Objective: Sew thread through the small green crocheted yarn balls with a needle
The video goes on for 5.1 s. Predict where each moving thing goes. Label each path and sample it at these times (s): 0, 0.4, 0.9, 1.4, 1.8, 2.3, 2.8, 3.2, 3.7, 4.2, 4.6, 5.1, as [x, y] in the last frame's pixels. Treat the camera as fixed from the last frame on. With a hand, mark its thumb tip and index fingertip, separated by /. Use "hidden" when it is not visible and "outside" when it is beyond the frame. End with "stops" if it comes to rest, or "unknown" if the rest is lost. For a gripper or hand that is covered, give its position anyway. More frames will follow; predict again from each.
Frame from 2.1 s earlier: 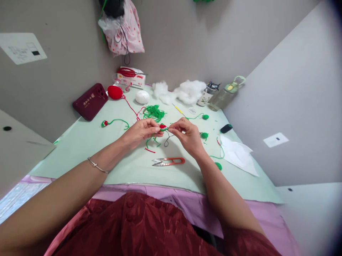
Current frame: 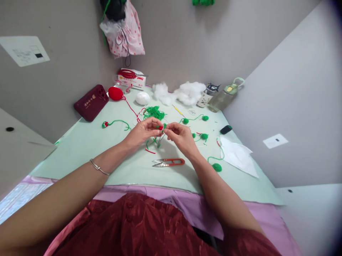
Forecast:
sewing needle with dark thread: [165, 129] [165, 126] [164, 129] [165, 130] [164, 131] [163, 130] [163, 129] [163, 129] [236, 105] [168, 127] [167, 130] [168, 130]
left hand: [163, 132]/[161, 127] [164, 131]/[161, 127] [160, 126]/[156, 124] [160, 127]/[156, 124] [163, 133]/[158, 129] [163, 130]/[159, 128] [161, 131]/[161, 130] [164, 131]/[161, 130] [160, 129]/[154, 128] [162, 128]/[157, 125] [163, 129]/[158, 127] [163, 130]/[159, 128]
right hand: [164, 130]/[165, 131] [168, 128]/[165, 127] [167, 130]/[166, 134] [168, 132]/[167, 135] [167, 133]/[166, 135] [163, 132]/[163, 130] [164, 129]/[166, 130] [166, 130]/[163, 131] [227, 107]/[228, 111] [174, 127]/[171, 129] [171, 130]/[167, 133] [172, 130]/[169, 134]

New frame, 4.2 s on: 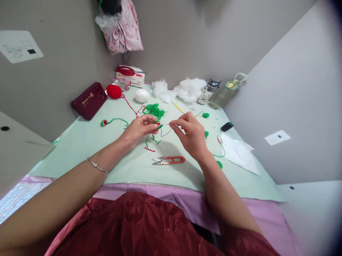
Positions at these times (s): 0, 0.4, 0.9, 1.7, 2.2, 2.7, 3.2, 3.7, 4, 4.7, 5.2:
small red and green crocheted piece: [159, 125] [160, 127] [161, 128] [164, 133] [164, 133] [165, 136] [163, 130] [160, 129] [159, 128] [160, 126] [162, 130]
sewing needle with dark thread: [168, 124] [166, 127] [167, 128] [167, 132] [168, 131] [168, 132] [162, 131] [146, 148] [187, 148] [168, 124] [164, 131]
left hand: [161, 126]/[156, 123] [162, 127]/[157, 125] [163, 128]/[159, 126] [165, 133]/[163, 131] [165, 133]/[164, 132] [166, 137]/[166, 135] [163, 129]/[160, 128] [161, 128]/[156, 126] [161, 127]/[157, 125] [161, 125]/[159, 124] [163, 129]/[161, 127]
right hand: [174, 125]/[170, 126] [171, 128]/[167, 131] [172, 128]/[168, 132] [170, 132]/[167, 132] [173, 131]/[168, 132] [172, 131]/[167, 134] [163, 133]/[161, 133] [154, 152]/[151, 157] [192, 150]/[188, 153] [169, 126]/[169, 126] [163, 133]/[164, 133]

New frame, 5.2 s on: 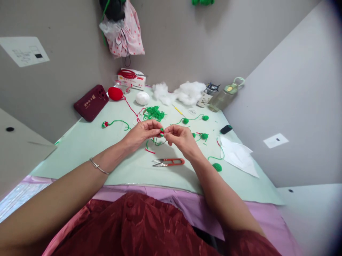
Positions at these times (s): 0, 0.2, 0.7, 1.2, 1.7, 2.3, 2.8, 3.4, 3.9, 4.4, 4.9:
small red and green crocheted piece: [162, 132] [162, 131] [161, 129] [163, 135] [159, 129] [162, 133] [161, 131] [156, 125] [158, 125] [155, 124] [158, 125]
sewing needle with dark thread: [165, 133] [165, 132] [167, 129] [169, 129] [167, 127] [163, 131] [165, 130] [206, 112] [188, 122] [252, 109] [170, 125]
left hand: [163, 131]/[161, 129] [163, 130]/[161, 128] [162, 128]/[159, 126] [164, 135]/[164, 132] [159, 128]/[161, 123] [164, 132]/[163, 128] [162, 130]/[162, 127] [157, 125]/[153, 122] [158, 124]/[156, 121] [155, 124]/[151, 121] [158, 126]/[154, 124]
right hand: [163, 135]/[165, 135] [165, 135]/[166, 135] [167, 129]/[168, 130] [168, 129]/[169, 130] [168, 127]/[168, 129] [162, 136]/[163, 136] [162, 133]/[165, 135] [203, 112]/[201, 117] [193, 121]/[191, 124] [239, 115]/[233, 119] [175, 126]/[171, 128]

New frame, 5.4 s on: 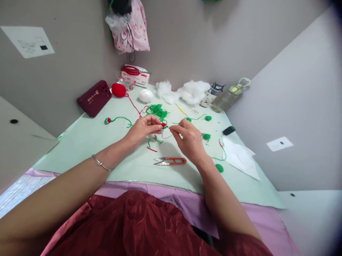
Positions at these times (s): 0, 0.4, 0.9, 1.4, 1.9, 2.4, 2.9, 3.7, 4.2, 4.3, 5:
small red and green crocheted piece: [164, 125] [164, 126] [164, 126] [161, 124] [166, 126] [169, 124] [174, 121] [154, 114] [163, 122] [164, 123] [166, 126]
sewing needle with dark thread: [168, 127] [171, 126] [165, 128] [166, 132] [169, 125] [172, 124] [177, 121] [233, 106] [170, 127] stops
left hand: [164, 126]/[160, 124] [164, 126]/[160, 124] [166, 127]/[160, 126] [163, 124]/[157, 123] [166, 126]/[162, 125] [168, 127]/[165, 132] [168, 132]/[163, 133] [153, 115]/[151, 118] [163, 122]/[160, 124] [163, 123]/[160, 125] [166, 127]/[164, 128]
right hand: [172, 129]/[168, 130] [175, 129]/[172, 130] [165, 129]/[166, 131] [167, 131]/[168, 134] [167, 127]/[168, 128] [171, 124]/[173, 126] [177, 123]/[178, 123] [237, 106]/[231, 107] [173, 127]/[171, 129] stops

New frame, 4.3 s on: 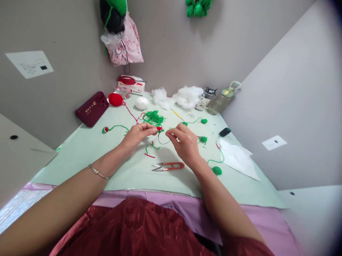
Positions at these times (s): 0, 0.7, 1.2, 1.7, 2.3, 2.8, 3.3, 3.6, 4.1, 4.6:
small red and green crocheted piece: [159, 129] [162, 132] [163, 133] [164, 132] [164, 132] [159, 133] [155, 131] [156, 128] [153, 124] [154, 125]
sewing needle with dark thread: [165, 134] [166, 133] [167, 134] [168, 132] [164, 131] [160, 135] [230, 113] hidden hidden hidden
orange thread snips: [168, 167] [168, 167] [168, 167] [168, 167] [168, 167] [168, 167] [168, 167] [168, 167] [163, 167] [171, 137]
left hand: [158, 129]/[156, 131] [161, 133]/[160, 134] [162, 134]/[160, 136] [162, 134]/[160, 135] [163, 134]/[160, 136] [162, 136]/[159, 138] [155, 133]/[152, 134] [154, 130]/[152, 130] [153, 125]/[150, 126] [155, 127]/[151, 127]
right hand: [168, 133]/[166, 136] [168, 134]/[167, 136] [167, 134]/[168, 137] [168, 133]/[169, 134] [168, 133]/[164, 132] [165, 136]/[160, 137] [230, 112]/[224, 118] [199, 120]/[202, 116] [163, 171]/[162, 168] [169, 134]/[166, 134]

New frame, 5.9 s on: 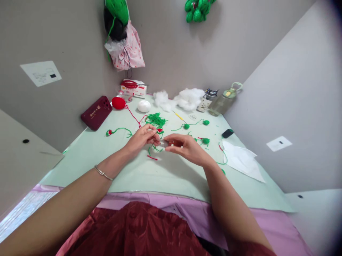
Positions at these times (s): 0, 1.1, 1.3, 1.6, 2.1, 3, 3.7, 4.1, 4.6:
small red and green crocheted piece: [160, 131] [134, 112] [132, 117] [128, 124] stops
sewing needle with dark thread: hidden [183, 126] [176, 131] [163, 139] [170, 135] [188, 125] [210, 119] [183, 129] [170, 133]
orange thread snips: [169, 144] [167, 160] stops
left hand: [160, 130]/[155, 132] [132, 113]/[130, 114] [132, 116]/[128, 112] [164, 141]/[164, 139] [160, 133]/[159, 133] [165, 138]/[162, 142] [165, 139]/[161, 141] [163, 136]/[160, 137] [167, 141]/[163, 143]
right hand: [164, 148]/[162, 143] [185, 126]/[182, 130] [179, 130]/[177, 134] [165, 141]/[164, 145] [172, 136]/[172, 138] [191, 118]/[188, 126] [213, 113]/[213, 118] [185, 123]/[185, 127] [171, 129]/[171, 132]

